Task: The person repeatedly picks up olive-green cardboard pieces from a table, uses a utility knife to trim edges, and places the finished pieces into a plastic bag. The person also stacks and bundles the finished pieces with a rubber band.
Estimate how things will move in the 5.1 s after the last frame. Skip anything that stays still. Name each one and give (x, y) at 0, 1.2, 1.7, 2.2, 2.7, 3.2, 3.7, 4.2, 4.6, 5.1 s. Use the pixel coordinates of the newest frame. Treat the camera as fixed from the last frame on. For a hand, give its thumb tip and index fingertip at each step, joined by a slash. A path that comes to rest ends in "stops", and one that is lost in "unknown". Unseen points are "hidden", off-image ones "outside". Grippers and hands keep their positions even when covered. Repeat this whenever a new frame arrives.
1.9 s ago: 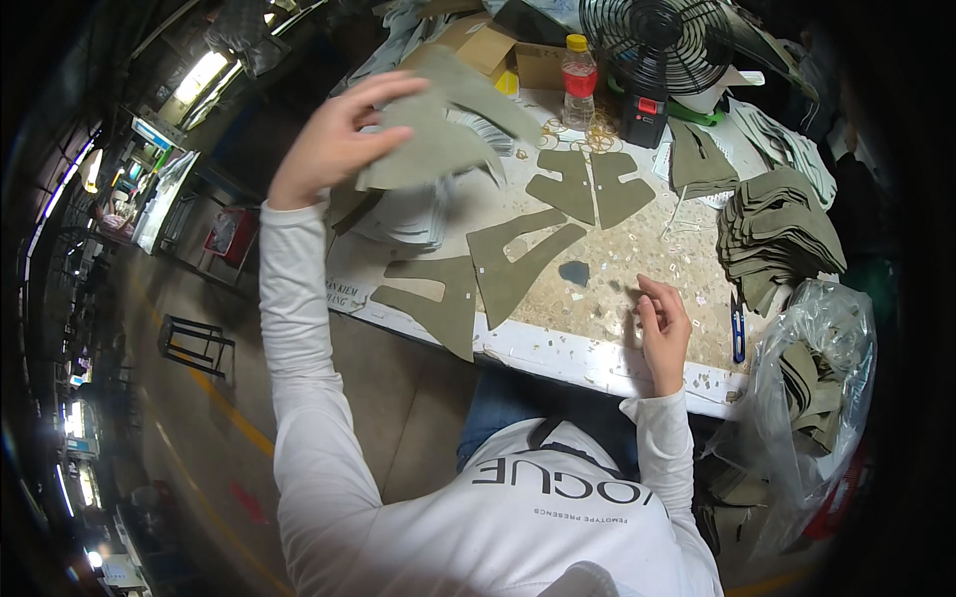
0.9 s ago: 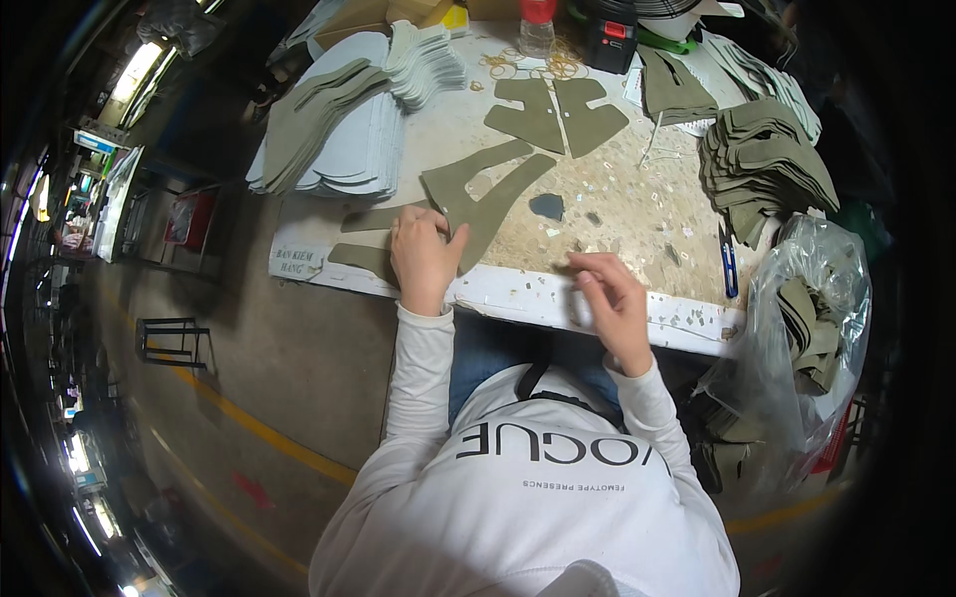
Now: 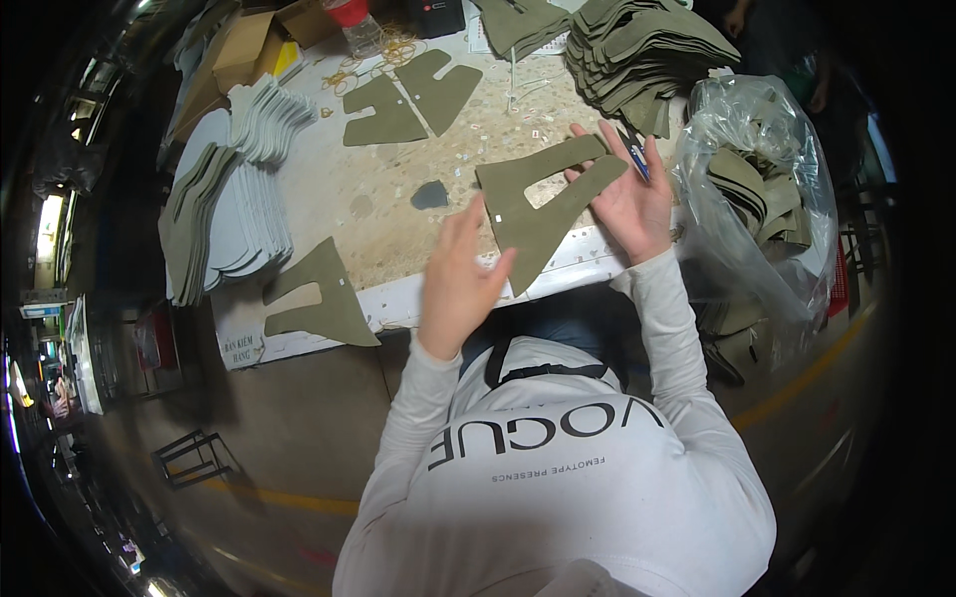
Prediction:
long-pronged olive-green piece: (526, 209) (514, 202) (512, 219) (498, 207) (520, 232) stops
long-pronged olive-green piece: (329, 298) (446, 232) (461, 241) (460, 234) (459, 244) stops
short notched olive-green piece: (384, 112) (384, 112) (384, 112) (384, 112) (384, 112) (369, 113) (350, 182) (465, 234) (462, 244) (462, 242)
short notched olive-green piece: (438, 90) (438, 90) (438, 90) (438, 90) (438, 90) (436, 77) (566, 141) (523, 208) (517, 234) (516, 226)
left hand: (502, 255)/(476, 200) (473, 297)/(483, 277) (493, 322)/(500, 303) (523, 331)/(508, 275) (312, 106)/(307, 100) (363, 109)/(340, 104) (326, 180)/(324, 146) (463, 269)/(436, 225) (456, 294)/(429, 255) (457, 289)/(428, 250)
right hand: (652, 138)/(596, 120) (529, 300)/(513, 272) (526, 318)/(511, 292) (510, 271)/(499, 213) (492, 152)/(500, 134) (444, 60)/(459, 47) (564, 102)/(541, 86) (552, 248)/(547, 212) (547, 277)/(545, 230) (543, 282)/(533, 243)

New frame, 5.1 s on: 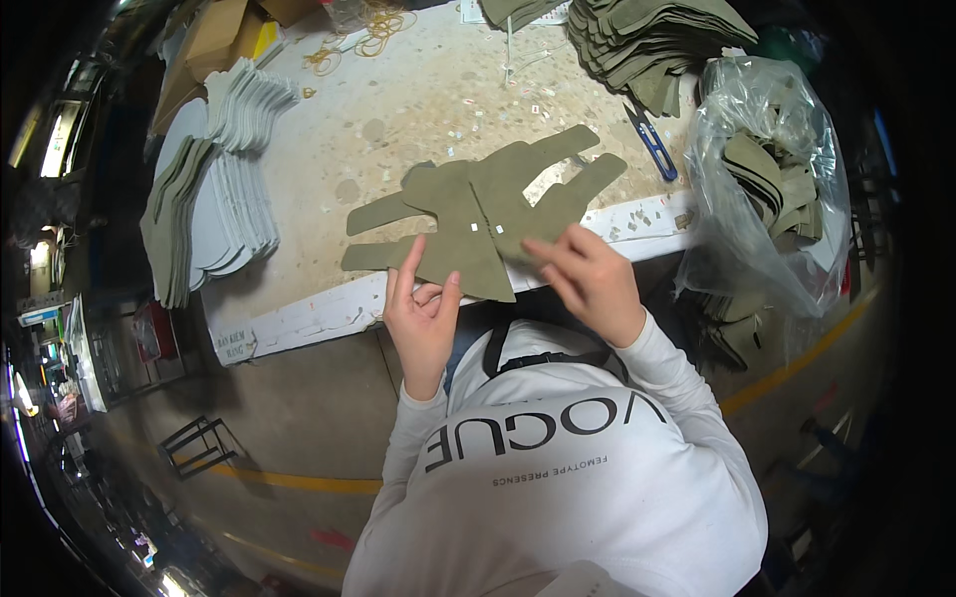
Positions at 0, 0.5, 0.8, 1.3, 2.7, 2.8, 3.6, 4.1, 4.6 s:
long-pronged olive-green piece: (556, 167) (551, 165) (553, 199) (423, 233) (503, 231) (493, 231) (463, 252) (483, 250) hidden
long-pronged olive-green piece: (396, 228) (389, 227) (383, 230) (467, 232) (613, 216) (649, 206) (479, 235) (518, 224) (516, 217)
short notched olive-green piece: (457, 227) (463, 229) (436, 206) hidden hidden hidden (551, 213) (579, 206) (576, 204)
short notched olive-green piece: (515, 209) (534, 198) (504, 225) (364, 258) (448, 255) (445, 256) (440, 293) (451, 273) (351, 298)
left hand: (453, 276)/(421, 235) (466, 274)/(433, 234) (477, 258)/(462, 223) (341, 277)/(341, 232) (428, 288)/(421, 238) (424, 284)/(419, 238) (406, 277)/(402, 245) (441, 305)/(436, 262) (334, 324)/(310, 253)
right hand: (545, 269)/(534, 228) (577, 223)/(582, 238) (528, 293)/(511, 263) (563, 220)/(545, 196) (635, 206)/(614, 152) (688, 196)/(667, 137) (571, 201)/(544, 168) (598, 196)/(573, 164) (613, 203)/(599, 168)

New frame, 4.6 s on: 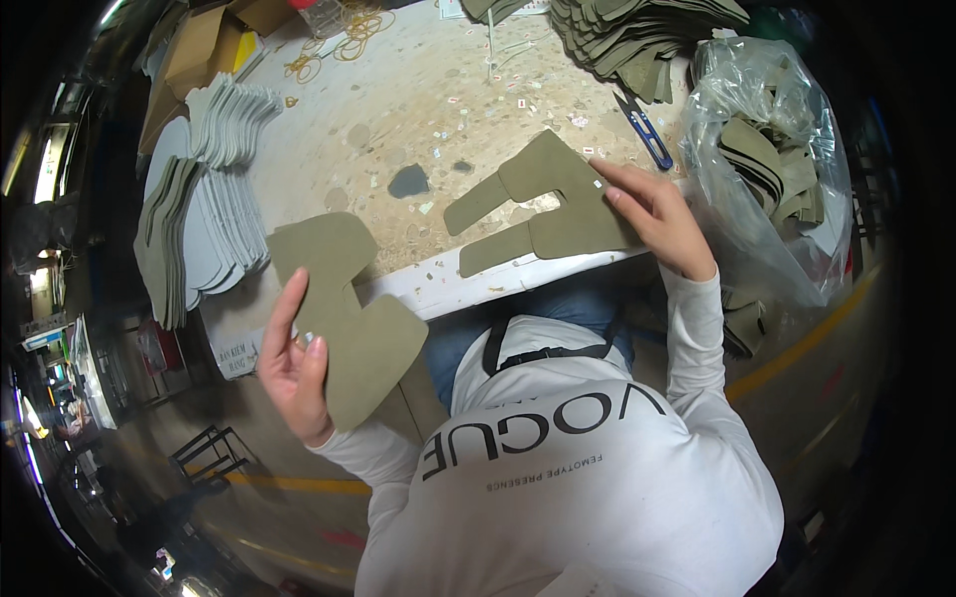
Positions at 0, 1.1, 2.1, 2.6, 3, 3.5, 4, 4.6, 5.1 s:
long-pronged olive-green piece: hidden (445, 258) (461, 274) (438, 258) hidden hidden hidden hidden hidden
long-pronged olive-green piece: (508, 216) (550, 219) (672, 161) (469, 228) (475, 211) outside outside stops
short notched olive-green piece: (344, 310) (411, 208) (416, 234) (407, 237) hidden hidden hidden hidden hidden
bundle of olive-green pieces: (762, 164) (762, 164) (762, 164) (762, 164) (762, 164) (762, 164) (762, 164) (762, 164) (781, 190)
left hand: (328, 338)/(299, 268) (433, 277)/(417, 224) (446, 299)/(422, 250) (429, 296)/(402, 246) (404, 290)/(411, 239) (423, 245)/(423, 221) (417, 246)/(420, 225) outside unknown
right hand: (607, 195)/(591, 160) (590, 189)/(571, 154) (698, 135)/(674, 84) (455, 302)/(433, 245) (466, 295)/(428, 237) outside outside (746, 191)/(784, 142) (791, 196)/(795, 193)

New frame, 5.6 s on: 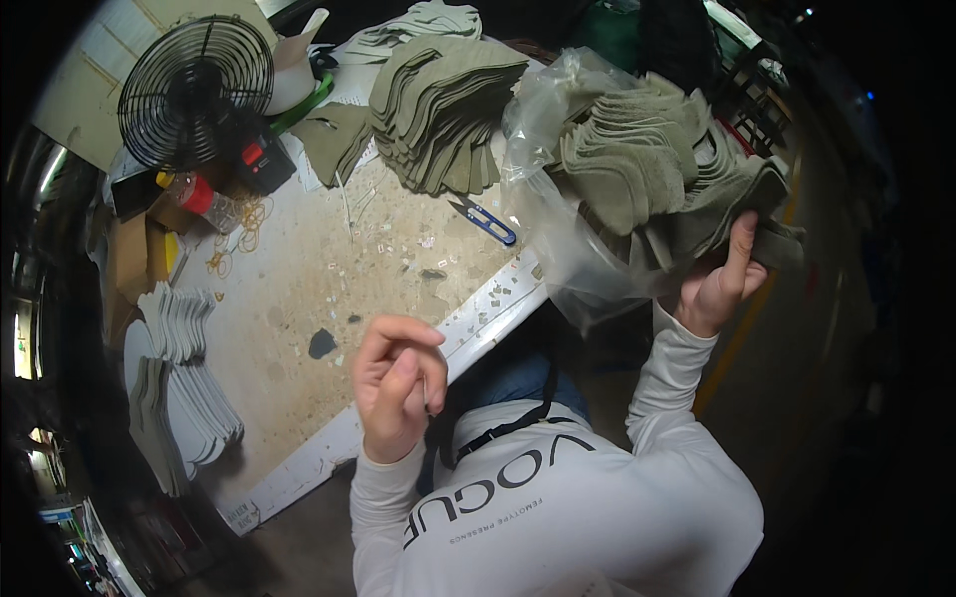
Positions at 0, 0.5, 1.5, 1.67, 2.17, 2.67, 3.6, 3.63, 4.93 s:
bundle of olive-green pieces: (665, 172) (356, 378) (305, 364) (308, 361) (308, 358) (308, 358) (303, 352) (303, 352) (293, 380)
white tie string: hidden hidden (348, 337) (345, 337) (342, 344) (341, 343) (303, 433) (301, 434) (325, 227)
left hand: (402, 362)/(424, 327) (317, 374)/(313, 336) (326, 392)/(323, 385) (326, 388)/(321, 382) (322, 382)/(312, 381) (320, 382)/(308, 384) (299, 409)/(296, 417) (298, 412)/(295, 420) (320, 391)/(241, 403)
right hand: (741, 214)/(739, 189) (350, 358)/(328, 320) (357, 375)/(359, 364) (349, 355)/(347, 345) (331, 370)/(330, 359) (330, 355)/(333, 348) (324, 406)/(289, 389) (324, 411)/(291, 394) (366, 165)/(385, 158)

